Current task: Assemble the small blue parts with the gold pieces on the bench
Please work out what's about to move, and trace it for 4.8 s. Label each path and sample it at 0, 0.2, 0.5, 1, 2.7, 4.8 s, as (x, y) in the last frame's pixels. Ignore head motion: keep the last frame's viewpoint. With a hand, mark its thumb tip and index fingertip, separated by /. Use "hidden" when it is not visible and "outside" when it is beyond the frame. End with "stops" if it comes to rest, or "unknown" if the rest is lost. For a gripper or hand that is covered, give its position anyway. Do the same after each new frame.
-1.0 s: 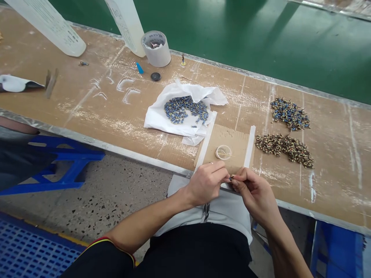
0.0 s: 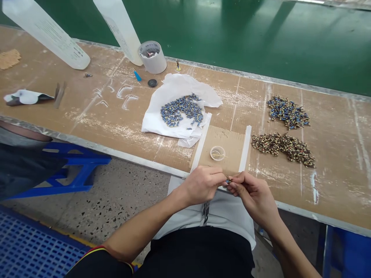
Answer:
small blue part: (227, 182) (227, 182) (226, 182) (228, 181) (247, 182) hidden
right hand: (232, 182)/(232, 189) (232, 183)/(233, 191) (231, 184)/(232, 190) (234, 182)/(232, 186) (267, 173)/(253, 169) (299, 143)/(300, 134)

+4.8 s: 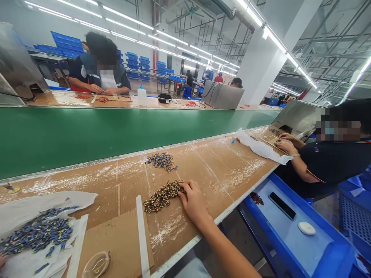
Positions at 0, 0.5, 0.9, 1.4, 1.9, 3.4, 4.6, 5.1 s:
thin wooden toothpick: (99, 263) (99, 263) (99, 263) (99, 263) (99, 263) (118, 276) outside (110, 274)
right hand: (181, 192)/(179, 186) (181, 192)/(179, 190) (182, 196)/(179, 197) (183, 201)/(184, 197) (180, 213)/(180, 207) (126, 260)/(128, 260) outside (125, 260)/(119, 255)

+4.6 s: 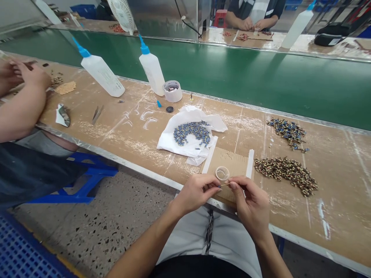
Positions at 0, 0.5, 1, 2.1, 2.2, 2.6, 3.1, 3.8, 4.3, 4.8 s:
small blue part: (221, 186) (217, 188) (218, 185) (233, 240) (236, 249) outside (245, 254) (240, 214) (238, 212) (232, 218)
small gold piece: hidden hidden (300, 190) (309, 207) (316, 218) (260, 264) (252, 255) (253, 216) (244, 210) (238, 217)
thin wooden toothpick: (226, 183) (224, 172) stops
left hand: (219, 189)/(220, 190) (217, 188)/(218, 190) (215, 185)/(216, 186) (231, 244)/(230, 243) (236, 254)/(235, 254) outside (244, 258)/(247, 258) (238, 216)/(244, 216) (236, 213)/(239, 214) (229, 214)/(230, 220)
right hand: (233, 185)/(230, 183) (241, 175)/(237, 168) (304, 196)/(303, 189) (312, 212)/(313, 210) (315, 224)/(310, 214) (263, 272)/(257, 251) (261, 265)/(256, 248) (256, 223)/(252, 213) (247, 214)/(246, 211) (239, 223)/(242, 229)

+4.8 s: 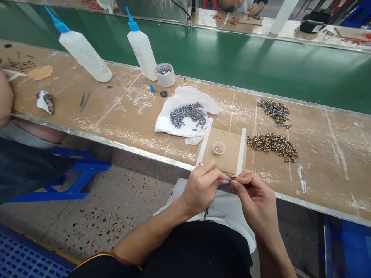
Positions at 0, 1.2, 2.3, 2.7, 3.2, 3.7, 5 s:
small blue part: (228, 179) (224, 180) (226, 172) (226, 170) (227, 170) (227, 168) (227, 173)
small gold piece: (232, 178) (227, 178) (228, 169) (229, 169) (229, 167) (230, 167) (229, 171)
left hand: (225, 176)/(226, 181) (222, 180)/(222, 187) (220, 171)/(220, 176) (223, 170)/(220, 176) (221, 169)/(220, 176) (227, 168)/(223, 179) (220, 171)/(220, 177)
right hand: (234, 182)/(236, 186) (230, 182)/(229, 182) (230, 171)/(230, 176) (232, 170)/(230, 173) (231, 168)/(233, 175) (240, 168)/(234, 160) (231, 173)/(235, 179)

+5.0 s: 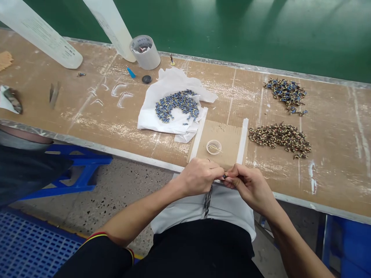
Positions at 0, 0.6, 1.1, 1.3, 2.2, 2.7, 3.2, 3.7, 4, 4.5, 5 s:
small blue part: (223, 177) (223, 177) (225, 176) (224, 176) (231, 179) (293, 104) hidden hidden hidden hidden hidden
small gold piece: (225, 175) (226, 175) (228, 176) (227, 175) (235, 179) (296, 104) hidden hidden hidden hidden hidden
small blue part: hidden hidden hidden hidden hidden hidden hidden hidden (171, 97) (173, 115) (185, 145)
left hand: (215, 174)/(215, 181) (216, 175)/(214, 180) (220, 175)/(216, 182) (218, 176)/(214, 182) (229, 179)/(225, 178) (173, 111)/(175, 105) (177, 112)/(180, 111) (177, 108)/(181, 112) (171, 98)/(170, 102) (175, 113)/(179, 116) (183, 148)/(189, 149)
right hand: (227, 178)/(232, 185) (227, 177)/(231, 185) (229, 178)/(229, 181) (228, 178)/(231, 184) (235, 185)/(233, 180) (293, 102)/(291, 103) (304, 154)/(305, 146) (293, 168)/(290, 162) (293, 169)/(290, 163) (296, 169)/(293, 163) (301, 171)/(297, 164)

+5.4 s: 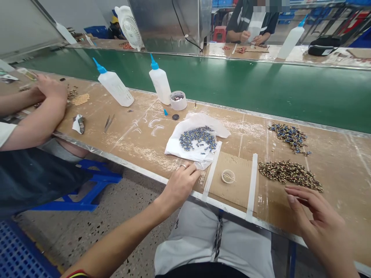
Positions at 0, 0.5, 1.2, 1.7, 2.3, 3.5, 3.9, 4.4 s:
thin wooden toothpick: (228, 176) (228, 176) (226, 175) (230, 174) (238, 186) (240, 182) (230, 173) (230, 173)
small blue part: hidden hidden (204, 175) (220, 188) (229, 190) (229, 191) (223, 191) (224, 188)
left hand: (196, 177)/(200, 178) (193, 174)/(196, 179) (202, 175)/(206, 175) (219, 189)/(224, 191) (228, 192)/(232, 193) (227, 193)/(232, 194) (222, 191)/(228, 191) (222, 188)/(228, 189)
right hand: (291, 200)/(286, 195) (274, 200)/(270, 196) (229, 176)/(225, 176) (236, 173)/(233, 176) (250, 184)/(247, 184) (250, 183)/(250, 181) (239, 176)/(239, 165) (318, 197)/(312, 192)

